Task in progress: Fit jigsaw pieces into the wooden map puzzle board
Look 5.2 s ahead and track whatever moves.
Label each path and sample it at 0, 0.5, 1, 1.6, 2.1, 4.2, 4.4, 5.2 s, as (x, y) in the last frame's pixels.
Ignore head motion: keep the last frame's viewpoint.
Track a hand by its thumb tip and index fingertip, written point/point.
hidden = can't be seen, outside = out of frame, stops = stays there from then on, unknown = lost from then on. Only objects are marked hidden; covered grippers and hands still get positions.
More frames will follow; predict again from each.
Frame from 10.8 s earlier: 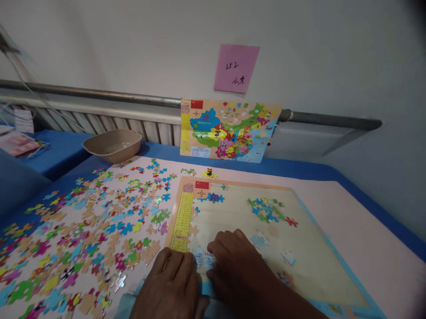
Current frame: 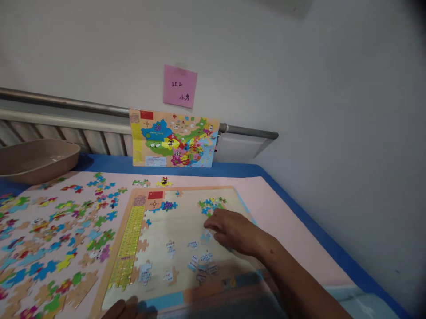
pale blue and beige jigsaw piece: (207, 236) (209, 234) (201, 244) (160, 267) (159, 268) (183, 227) stops
right hand: (221, 233)/(209, 232) (221, 234)/(211, 231) (206, 237)/(203, 241) (166, 261)/(160, 266) (165, 258)/(161, 266) (203, 248)/(198, 244) (203, 246)/(198, 244) (195, 248)/(192, 245)

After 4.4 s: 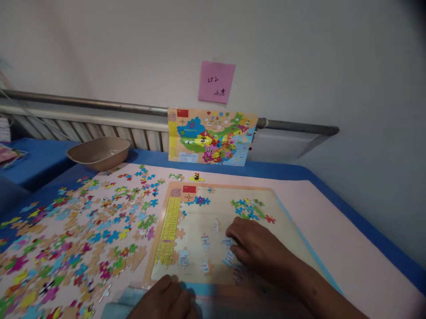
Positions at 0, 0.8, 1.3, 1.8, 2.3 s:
light blue jigsaw piece with text: (227, 242) (224, 241) (196, 260) stops
right hand: (237, 247)/(232, 244) (228, 247)/(226, 243) (201, 265)/(198, 258) stops

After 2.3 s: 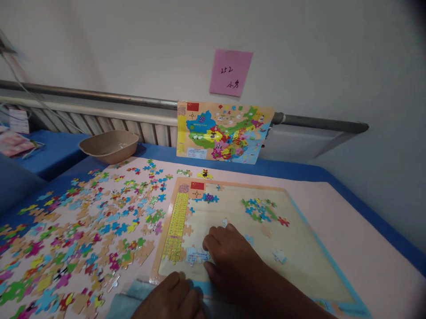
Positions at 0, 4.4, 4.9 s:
light blue jigsaw piece with text: (203, 257) (237, 226) (237, 226)
right hand: (211, 262)/(208, 256) (242, 262)/(241, 258) (244, 269)/(235, 261)

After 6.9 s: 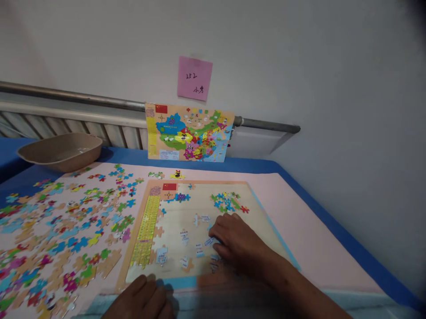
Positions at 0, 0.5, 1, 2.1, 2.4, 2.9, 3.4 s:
right hand: (216, 242)/(214, 241) (228, 264)/(213, 261) (212, 262)/(216, 258) (196, 242)/(191, 237) (186, 246)/(187, 236) stops

